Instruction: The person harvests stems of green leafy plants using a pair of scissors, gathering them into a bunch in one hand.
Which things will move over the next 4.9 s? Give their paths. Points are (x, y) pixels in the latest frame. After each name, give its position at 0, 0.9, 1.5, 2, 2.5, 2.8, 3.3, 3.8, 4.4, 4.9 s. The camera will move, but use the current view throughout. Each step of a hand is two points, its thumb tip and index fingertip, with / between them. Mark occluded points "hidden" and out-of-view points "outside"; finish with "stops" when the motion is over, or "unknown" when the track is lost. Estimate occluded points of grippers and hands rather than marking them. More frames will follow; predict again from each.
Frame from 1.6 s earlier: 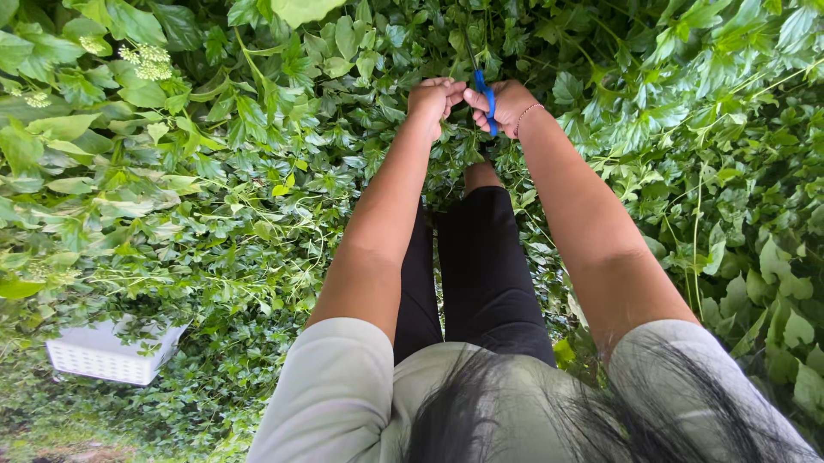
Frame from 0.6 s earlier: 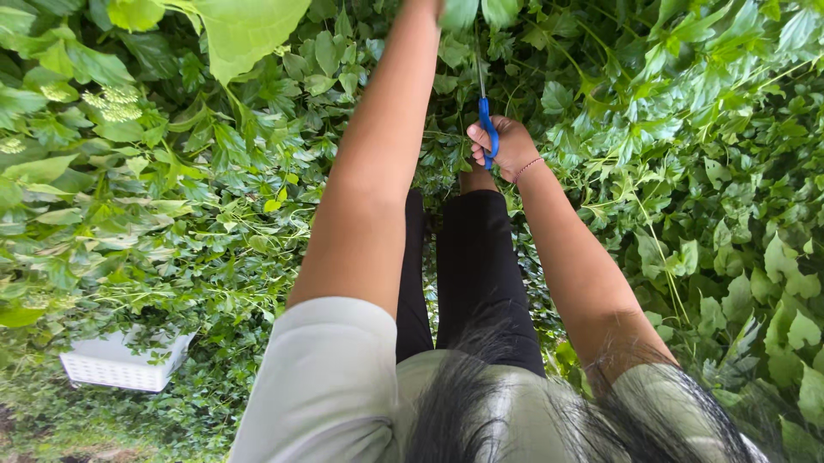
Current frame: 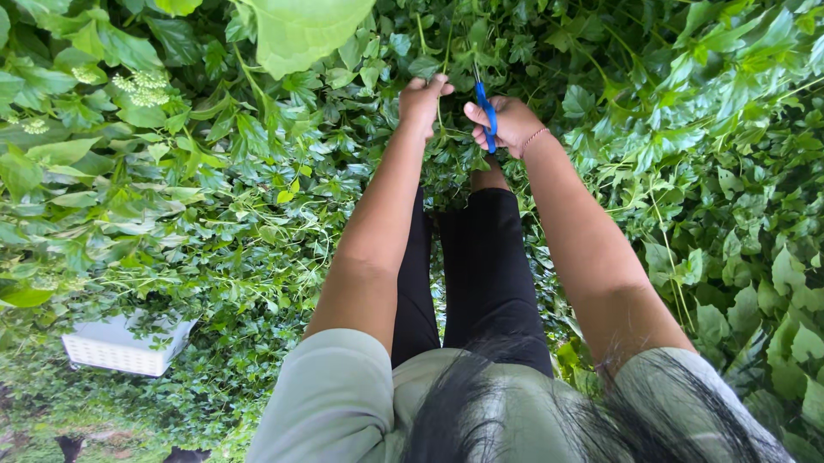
blue-handled scissors: (480, 93) (480, 100) (489, 124) (489, 135) (501, 109) (494, 56) (486, 49) (487, 35) (489, 57) (498, 77)
bunch of leafy green stems: (444, 71) (424, 48) hidden hidden (438, 98) (443, 101) (446, 97) (443, 99) (440, 129) (436, 136)
left hand: (442, 78)/(444, 81) (436, 56)/(439, 67) unknown
right hand: (469, 106)/(477, 121) (467, 121)/(474, 131) (476, 146)/(477, 149) (476, 158)/(477, 159) (488, 130)/(490, 136) (474, 78)/(492, 91) (467, 68)/(486, 81) (472, 51)/(491, 66) (478, 76)/(498, 92) (483, 93)/(506, 109)

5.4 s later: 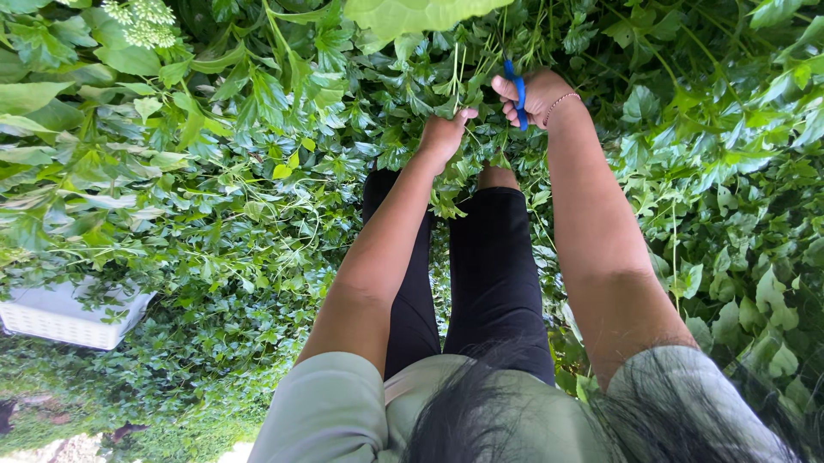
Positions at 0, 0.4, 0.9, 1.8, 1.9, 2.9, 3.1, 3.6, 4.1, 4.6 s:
blue-handled scissors: (509, 67) (517, 81) (628, 44) (544, 120) (542, 117) (536, 108) (538, 108) (593, 138) (602, 119) (599, 113)
bunch of leafy green stems: (455, 131) (448, 129) (512, 118) (485, 129) (485, 130) (480, 125) (480, 124) (497, 140) (548, 129) (518, 131)
left hand: (465, 108)/(475, 112) (461, 125)/(468, 135) (537, 86)/(538, 89) (500, 118)/(500, 114) (499, 118)/(499, 114) (493, 117)/(496, 116) (492, 115)/(495, 114) (508, 139)/(514, 146) (586, 109)/(561, 117) (540, 118)/(518, 101)
right hand: (492, 80)/(505, 97) (496, 107)/(506, 114) (647, 76)/(649, 51) (527, 135)/(526, 148) (527, 131)/(527, 145) (530, 118)/(523, 138) (528, 117)/(524, 135) (557, 179)/(590, 176) (585, 130)/(587, 149) (589, 120)/(581, 139)

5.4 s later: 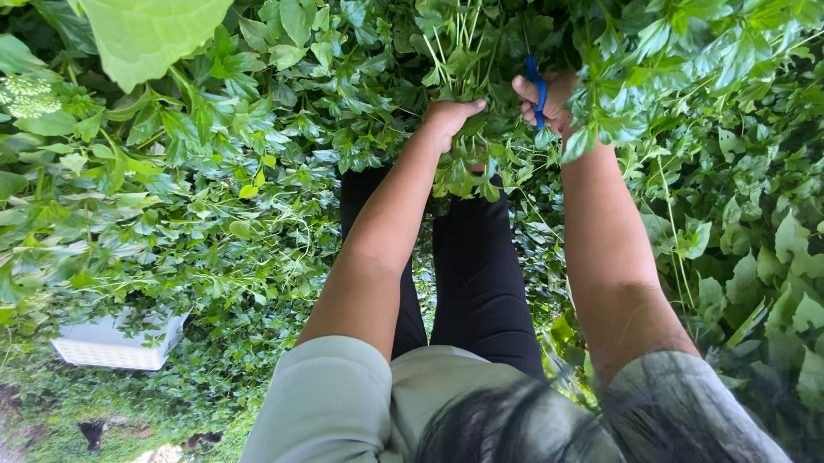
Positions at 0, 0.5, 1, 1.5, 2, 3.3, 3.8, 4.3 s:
blue-handled scissors: (530, 66) (497, 132) (482, 112) (479, 109) (512, 128) (672, 85) outside hidden
bunch of leafy green stems: (466, 116) (437, 155) (433, 161) (428, 166) (408, 180) (519, 111) hidden hidden
left hand: (485, 102)/(474, 106) (447, 151)/(440, 152) (449, 162)/(441, 155) (445, 166)/(443, 159) (422, 191)/(427, 175) (266, 136)/(223, 65) (172, 190)/(152, 177) (149, 167)/(137, 144)
right hand: (515, 80)/(529, 95) (487, 145)/(501, 162) (466, 115)/(478, 137) (462, 113)/(477, 134) (489, 156)/(502, 161) (542, 133)/(609, 55) outside unknown

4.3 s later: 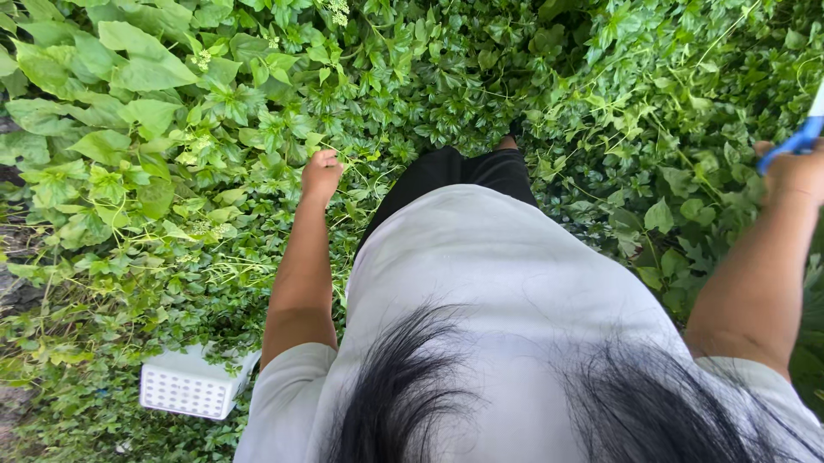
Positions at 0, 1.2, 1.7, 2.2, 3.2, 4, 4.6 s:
blue-handled scissors: hidden (580, 175) (576, 161) (552, 183) (365, 77) (372, 70) (449, 141)
leafy green stem: hidden hidden hidden hidden (352, 97) (374, 113) (442, 150)
left hand: (342, 166)/(332, 153) (480, 387)/(479, 389) (383, 108)/(369, 83) (333, 50)/(324, 48) (378, 110)/(373, 107) (382, 129)/(379, 124) (444, 181)/(440, 177)

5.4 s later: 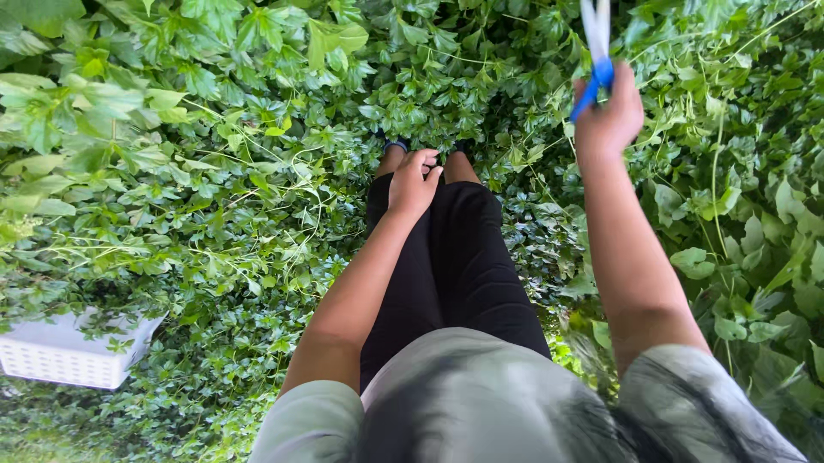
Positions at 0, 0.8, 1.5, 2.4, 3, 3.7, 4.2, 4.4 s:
blue-handled scissors: (601, 69) (531, 60) (521, 73) (525, 80) (592, 206) (319, 150) (304, 168) (456, 134)
leafy green stem: hidden hidden (484, 82) (481, 89) (271, 153) (169, 144) (197, 189) (321, 87)
left hand: (440, 168)/(435, 151) (505, 80)/(501, 64) (483, 98)/(478, 96) (472, 111)/(471, 109) (274, 166)/(276, 160) (106, 155)/(99, 141) (98, 182)/(93, 170) (4, 146)/outside
right hand: (577, 85)/(611, 76) (501, 94)/(516, 81) (502, 82)/(512, 100) (508, 93)/(514, 105) (556, 227)/(569, 232) (305, 192)/(337, 155) (298, 206)/(318, 182) (421, 176)/(449, 168)

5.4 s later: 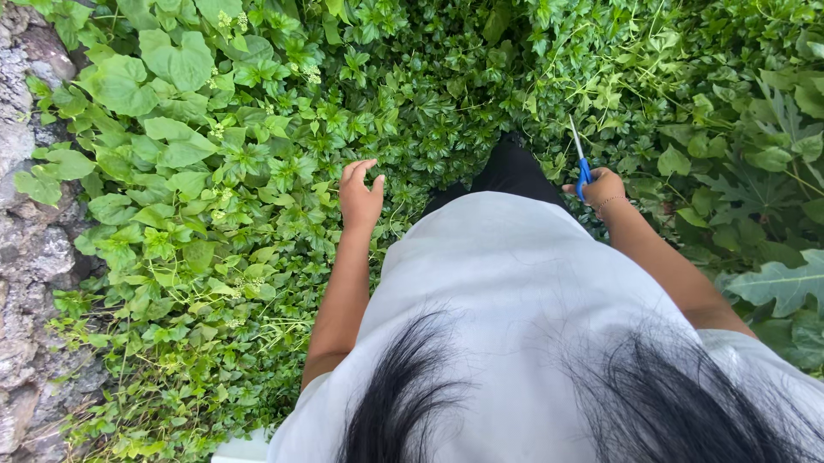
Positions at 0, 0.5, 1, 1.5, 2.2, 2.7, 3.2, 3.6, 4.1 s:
blue-handled scissors: (582, 163) (575, 107) outside (554, 30) (545, 123) (533, 28) stops
thin green sprigs: hidden hidden hidden hidden (505, 63) (507, 70) (507, 71) (506, 72) (519, 84)
left hand: (381, 178)/(373, 162) (445, 154)/(436, 138) (496, 116)/(488, 104) (525, 47)/(519, 46) (504, 75)/(503, 75) (507, 80)/(505, 78) (508, 81)/(505, 79) (507, 84)/(505, 83) (521, 93)/(519, 89)
right hand: (565, 190)/(584, 185) (569, 136)/(587, 116) (547, 23)/outside (537, 62)/(547, 47) (547, 136)/(550, 132) (524, 43)/(536, 49) (516, 45)/(529, 54) (525, 43)/(537, 57) (525, 36)/(537, 49)

